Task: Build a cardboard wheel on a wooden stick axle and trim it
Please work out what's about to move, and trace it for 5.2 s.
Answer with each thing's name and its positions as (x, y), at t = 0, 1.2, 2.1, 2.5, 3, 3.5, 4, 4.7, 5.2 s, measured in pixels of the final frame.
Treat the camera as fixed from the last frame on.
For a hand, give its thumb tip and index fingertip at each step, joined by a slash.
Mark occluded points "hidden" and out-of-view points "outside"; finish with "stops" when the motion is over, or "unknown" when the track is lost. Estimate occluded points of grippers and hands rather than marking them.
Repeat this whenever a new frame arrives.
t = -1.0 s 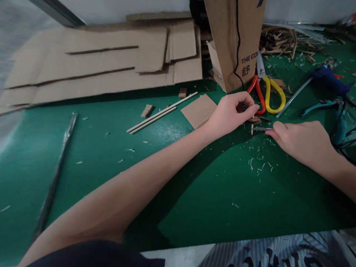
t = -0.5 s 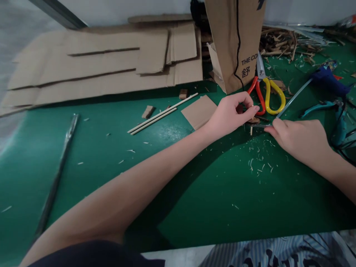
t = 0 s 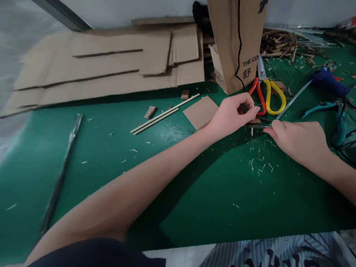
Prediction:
slim metal utility knife: (266, 128) (270, 135) (272, 134) (301, 102) (302, 98) (298, 100) (266, 130) (289, 115) (281, 109)
right hand: (267, 132)/(282, 135) (281, 140)/(265, 128) (283, 134)/(264, 125) (297, 116)/(294, 85) (294, 113)/(291, 85) (292, 111)/(286, 91) (272, 133)/(264, 128) (288, 122)/(270, 106) (287, 121)/(282, 94)

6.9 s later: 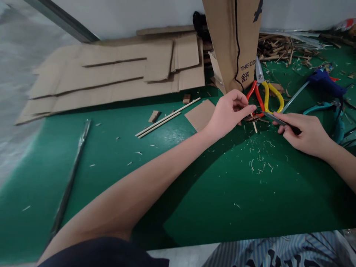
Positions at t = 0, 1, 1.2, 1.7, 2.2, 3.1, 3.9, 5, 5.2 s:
slim metal utility knife: (280, 122) (278, 121) (278, 120) (267, 131) (262, 126) (265, 130) (264, 128) (265, 131) (265, 131)
left hand: (253, 108)/(246, 106) (254, 109)/(256, 107) (255, 109)/(256, 108) (254, 106)/(252, 108) (256, 107)/(251, 110) (261, 114)/(254, 114) (260, 113)/(253, 113) stops
right hand: (284, 128)/(268, 116) (286, 127)/(268, 115) (285, 127)/(269, 115) (278, 132)/(266, 128) (266, 128)/(273, 130) (269, 133)/(278, 137) (272, 132)/(274, 135) (279, 133)/(274, 135) (278, 134)/(275, 135)

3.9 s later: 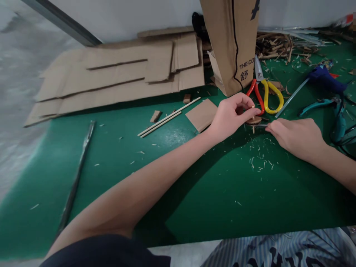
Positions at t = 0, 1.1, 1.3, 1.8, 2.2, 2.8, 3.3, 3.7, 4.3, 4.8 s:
slim metal utility knife: (264, 126) (265, 129) (265, 129) (266, 131) stops
right hand: (272, 129)/(274, 132) (279, 130)/(275, 132) (278, 131)/(275, 133) (280, 131)/(276, 134) (278, 135)/(274, 136) (276, 134)/(275, 136) (276, 134)/(275, 136) (273, 134)/(273, 135) (275, 134)/(276, 136) (268, 133)/(273, 131)

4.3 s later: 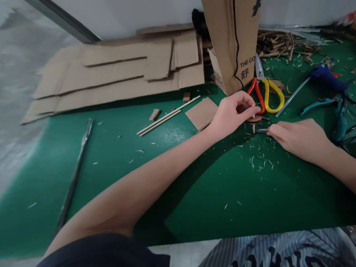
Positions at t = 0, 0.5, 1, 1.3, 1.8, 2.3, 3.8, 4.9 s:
right hand: (275, 133)/(277, 135) (269, 132)/(274, 131) (269, 129)/(277, 129) (269, 130)/(277, 129) (270, 131)/(278, 130) (269, 131)/(278, 130) stops

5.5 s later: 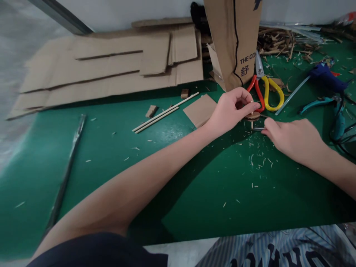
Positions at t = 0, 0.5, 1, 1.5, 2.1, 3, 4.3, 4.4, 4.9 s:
slim metal utility knife: (261, 130) (263, 127) (263, 127) (263, 124) (262, 130) (265, 123) (263, 129) (263, 130) (265, 122)
right hand: (266, 129)/(274, 130) (266, 129)/(275, 130) (267, 129)/(275, 129) (267, 128)/(276, 130) (267, 129)/(276, 132) (268, 126)/(278, 128) (266, 130)/(274, 129) (266, 130)/(275, 129) (269, 123)/(274, 122)

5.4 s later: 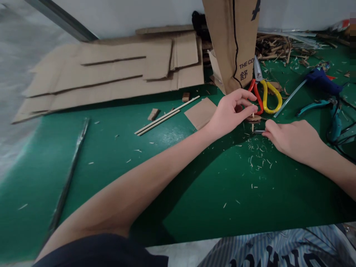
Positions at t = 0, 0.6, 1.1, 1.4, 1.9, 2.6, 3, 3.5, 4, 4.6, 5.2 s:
slim metal utility knife: (262, 132) (263, 132) (264, 133) (264, 127) (265, 133) (265, 133) (265, 125) (265, 131) stops
left hand: (255, 108)/(256, 102) (258, 110)/(256, 110) (258, 110)/(253, 110) (258, 110)/(251, 109) (258, 110)/(252, 110) (257, 109)/(254, 111) (257, 110)/(252, 111) (258, 111)/(252, 111) (257, 110)/(253, 111) stops

